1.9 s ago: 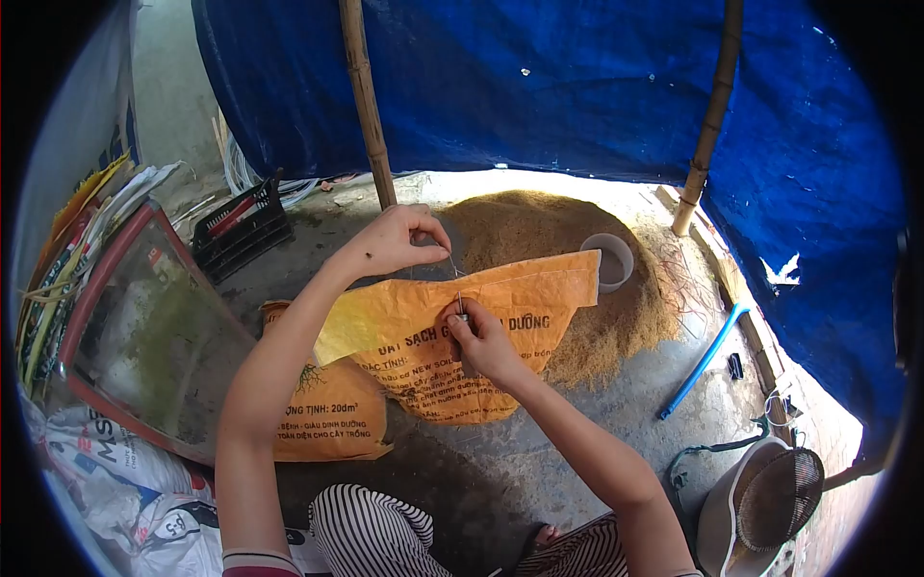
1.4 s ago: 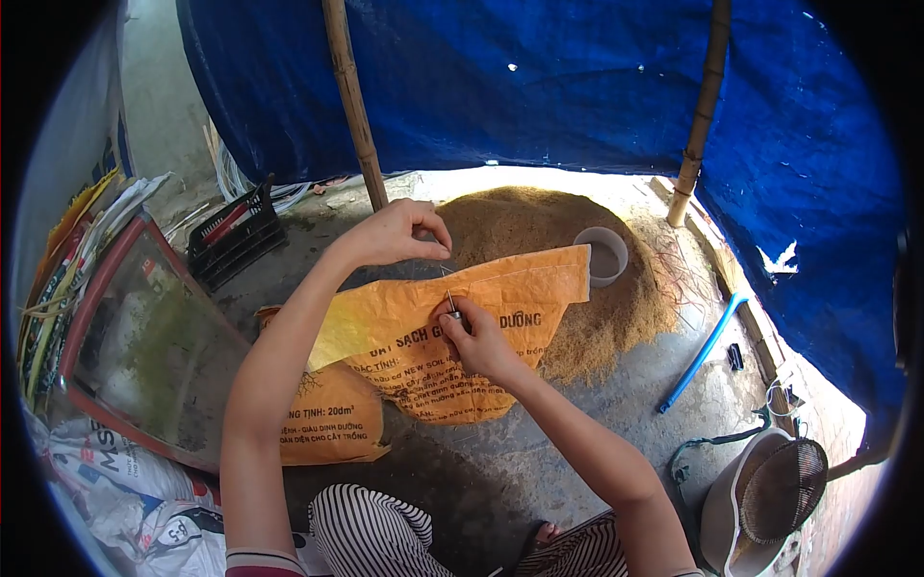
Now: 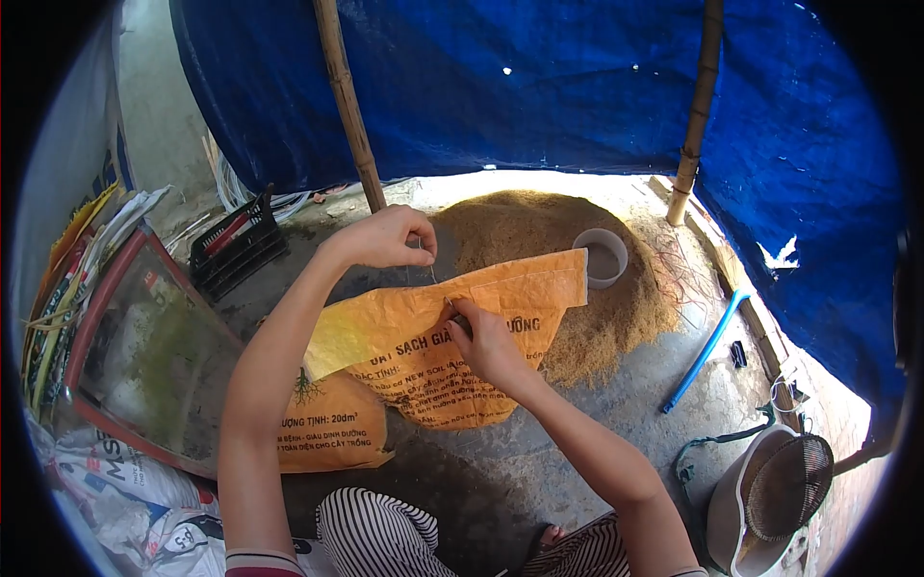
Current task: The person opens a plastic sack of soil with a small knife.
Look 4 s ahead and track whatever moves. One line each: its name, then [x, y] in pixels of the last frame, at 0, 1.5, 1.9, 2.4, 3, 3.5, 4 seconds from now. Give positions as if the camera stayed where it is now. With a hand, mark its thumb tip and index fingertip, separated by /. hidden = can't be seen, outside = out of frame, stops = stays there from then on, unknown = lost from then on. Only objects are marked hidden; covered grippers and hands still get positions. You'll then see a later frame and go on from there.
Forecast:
small knife with thin blade: [456, 320] [450, 318] [452, 315] [453, 314] [459, 338] [476, 309] [464, 329]
white string: [432, 271] [430, 276] [438, 267] [429, 270] [439, 290] hidden hidden
left hand: [429, 265]/[427, 257] [420, 271]/[413, 267] [441, 261]/[435, 253] [410, 263]/[407, 261] [431, 293]/[412, 271] [422, 270]/[406, 263] [415, 265]/[402, 264]
right hand: [453, 322]/[451, 317] [442, 320]/[445, 320] [449, 322]/[450, 312] [452, 320]/[453, 309] [446, 299]/[447, 300] [466, 289]/[445, 275] [458, 313]/[443, 285]

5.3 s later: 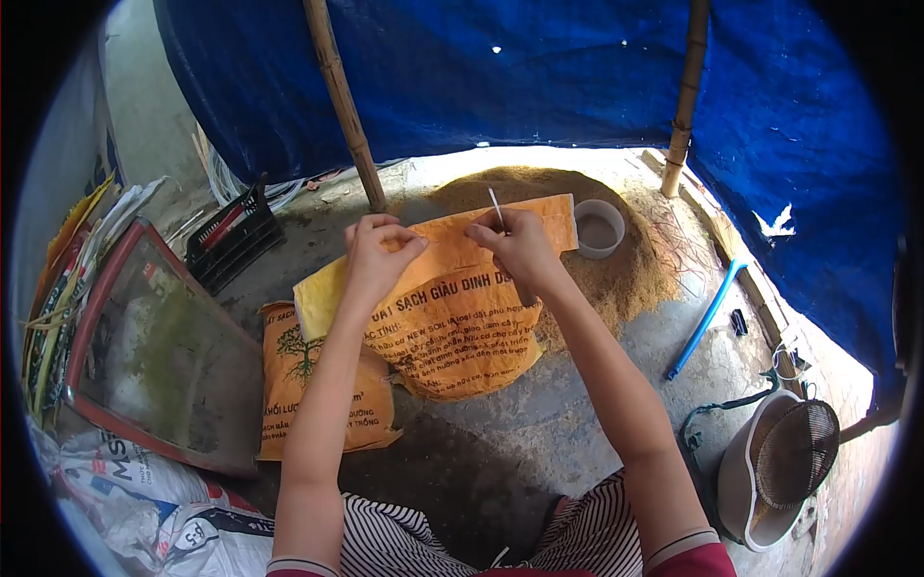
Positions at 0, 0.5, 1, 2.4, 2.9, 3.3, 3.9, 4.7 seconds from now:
orange soil sack with folded top: [450, 300] [444, 309] [450, 308] [448, 308] [436, 308] [424, 306] [461, 306] [455, 302]
small knife with thin blade: [510, 248] [479, 261] [485, 270] [510, 271] [446, 242] [613, 178] [500, 234] [507, 220]
white string: [445, 235] [437, 248] [445, 242] [443, 234] [319, 226] [281, 199] [309, 206] [342, 216]
left hand: [427, 243]/[414, 241] [430, 239]/[434, 238] [442, 254]/[437, 247] [407, 230]/[413, 234] [196, 199]/[211, 213] [236, 201]/[254, 196] [439, 226]/[438, 246] [318, 217]/[306, 202]
right hand: [470, 230]/[476, 236] [446, 254]/[441, 251] [452, 225]/[448, 241] [472, 226]/[474, 250] [410, 248]/[413, 247] [597, 129]/[587, 177] [484, 244]/[485, 223] [490, 222]/[496, 218]

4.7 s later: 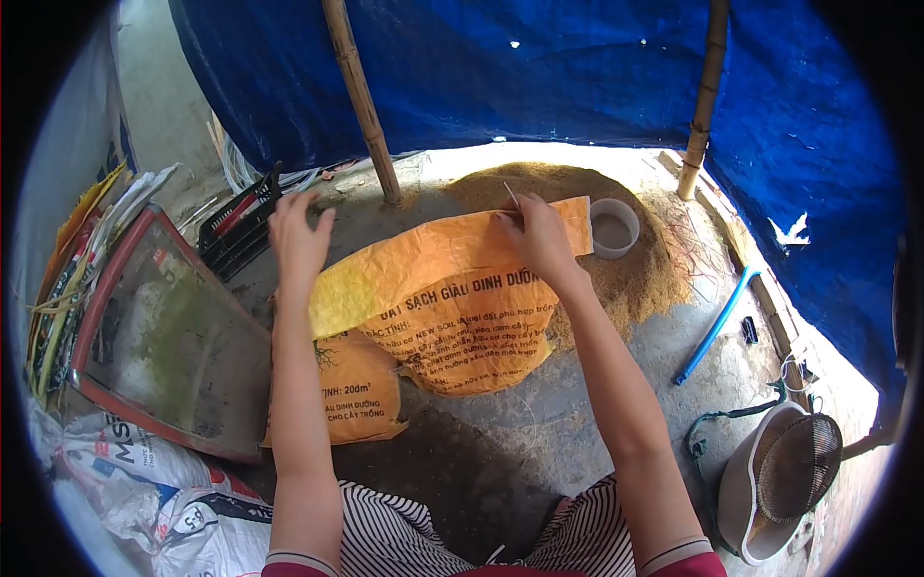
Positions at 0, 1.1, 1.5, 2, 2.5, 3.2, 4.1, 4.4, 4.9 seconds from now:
orange soil sack with folded top: [465, 297] [445, 302] [440, 305] [448, 307] [449, 307] [462, 302] [450, 308] [444, 309] [440, 308]
small knife with thin blade: [520, 216] [456, 267] [433, 279] [486, 223] [491, 226] [502, 219] [449, 225] [458, 223] [457, 226]
white string: [354, 206] hidden hidden hidden [412, 238] hidden hidden hidden hidden
left hand: [329, 207]/[317, 191] [432, 240]/[423, 231] [431, 235]/[419, 228] [413, 231]/[414, 237] [403, 233]/[395, 244] [334, 220]/[306, 214] [334, 275]/[333, 266] [319, 269]/[321, 270] [404, 255]/[403, 227]
right hand: [503, 217]/[509, 213] [438, 277]/[445, 275] [411, 283]/[422, 289] [468, 246]/[471, 224] [474, 247]/[489, 238] [485, 240]/[501, 234] [438, 250]/[444, 232] [441, 247]/[448, 235] [435, 237]/[440, 223]

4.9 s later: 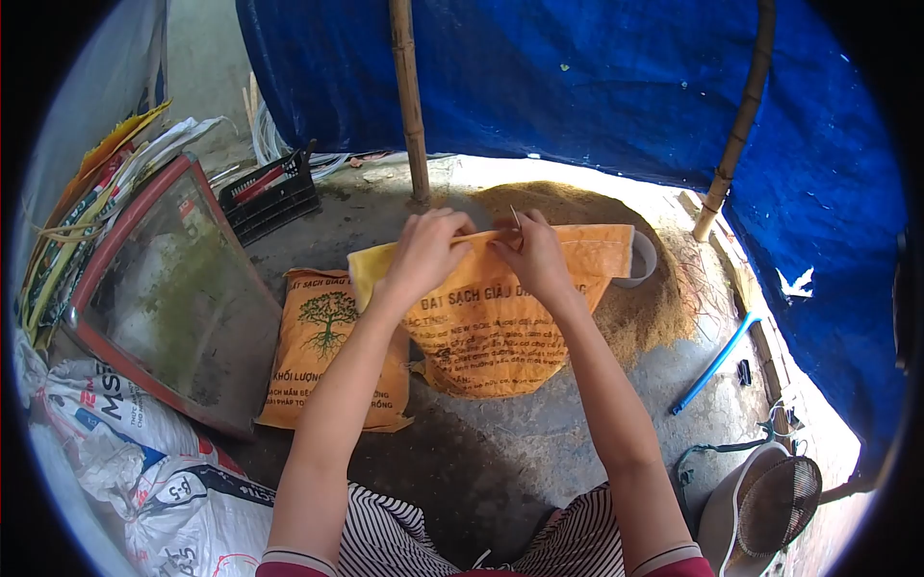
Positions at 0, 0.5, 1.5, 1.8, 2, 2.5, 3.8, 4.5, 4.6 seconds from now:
orange soil sack with folded top: [491, 306] [500, 306] [502, 296] [497, 298] [490, 295] [483, 296] [502, 298] [513, 301] [512, 302]
small knife with thin blade: [518, 231] [532, 273] [568, 232] [557, 223] [548, 217] [526, 200] [587, 216] [568, 231] [567, 233]
left hand: [465, 249]/[467, 222] [475, 249]/[468, 237] [428, 216]/[437, 205] [427, 224]/[439, 211] [415, 235]/[431, 220] [376, 237]/[384, 228] [473, 251]/[461, 229] [513, 259]/[499, 242] [501, 255]/[486, 245]
right hand: [497, 237]/[502, 225] [517, 272]/[522, 264] [558, 220]/[564, 201] [479, 281]/[456, 251] [459, 273]/[447, 241] [508, 219]/[511, 191] [575, 214]/[581, 188] [558, 234]/[562, 224] [557, 239]/[563, 226]

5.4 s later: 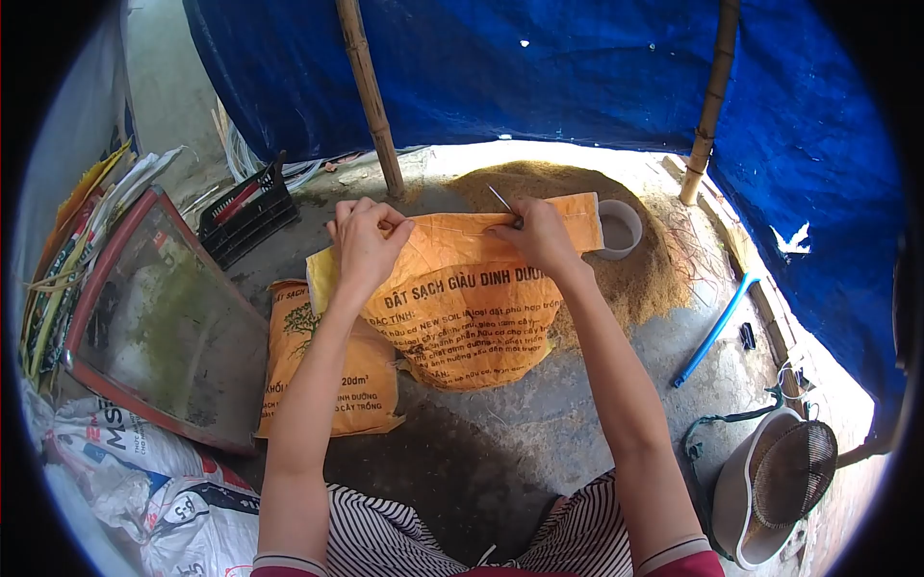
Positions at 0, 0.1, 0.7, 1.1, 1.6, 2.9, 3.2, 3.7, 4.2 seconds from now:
orange soil sack with folded top: [465, 294] [466, 294] [459, 302] [459, 300] [460, 296] [464, 293] [451, 298] [436, 303] [447, 299]
small knife with thin blade: [514, 218] [514, 218] [503, 228] [504, 227] [511, 219] [608, 212] [501, 246] [451, 252] [477, 224]
left hand: [410, 226]/[398, 228] [408, 227]/[395, 230] [457, 258]/[466, 219] [429, 227]/[429, 235] [387, 217]/[381, 221] [437, 253]/[424, 229] [400, 260]/[394, 239] [371, 270]/[367, 241] [338, 259]/[337, 246]
right hand: [497, 230]/[509, 224] [494, 229]/[508, 222] [485, 242]/[496, 234] [486, 242]/[498, 235] [490, 232]/[505, 227] [620, 169]/[602, 183] [485, 229]/[501, 238] [442, 267]/[449, 215] [469, 231]/[476, 225]

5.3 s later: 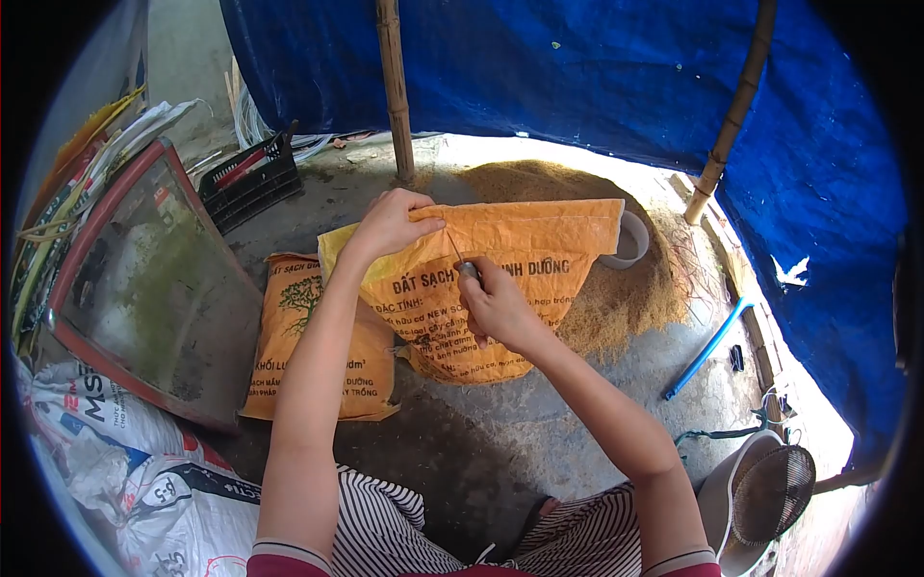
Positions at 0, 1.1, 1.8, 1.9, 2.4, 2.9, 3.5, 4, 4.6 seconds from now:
orange soil sack with folded top: [471, 288] [470, 285] [474, 286] [478, 284] [484, 284] [485, 283] [489, 293] stops
small knife with thin blade: [468, 273] [462, 266] [466, 266] [472, 262] [471, 251] [472, 242] [465, 279] [473, 295] [469, 289]
left hand: [440, 222]/[429, 211] [440, 216]/[435, 208] [441, 219]/[436, 210] [449, 215]/[449, 209] [449, 215]/[455, 208] [460, 218]/[466, 211] [441, 189]/[437, 163] [488, 204]/[481, 234] [445, 221]/[443, 220]
right hand: [463, 275]/[461, 279] [455, 264]/[443, 263] [457, 265]/[447, 266] [462, 266]/[473, 256] [467, 253]/[465, 272] [464, 236]/[469, 242] [456, 258]/[449, 275] [455, 289]/[451, 291] [454, 287]/[448, 288]

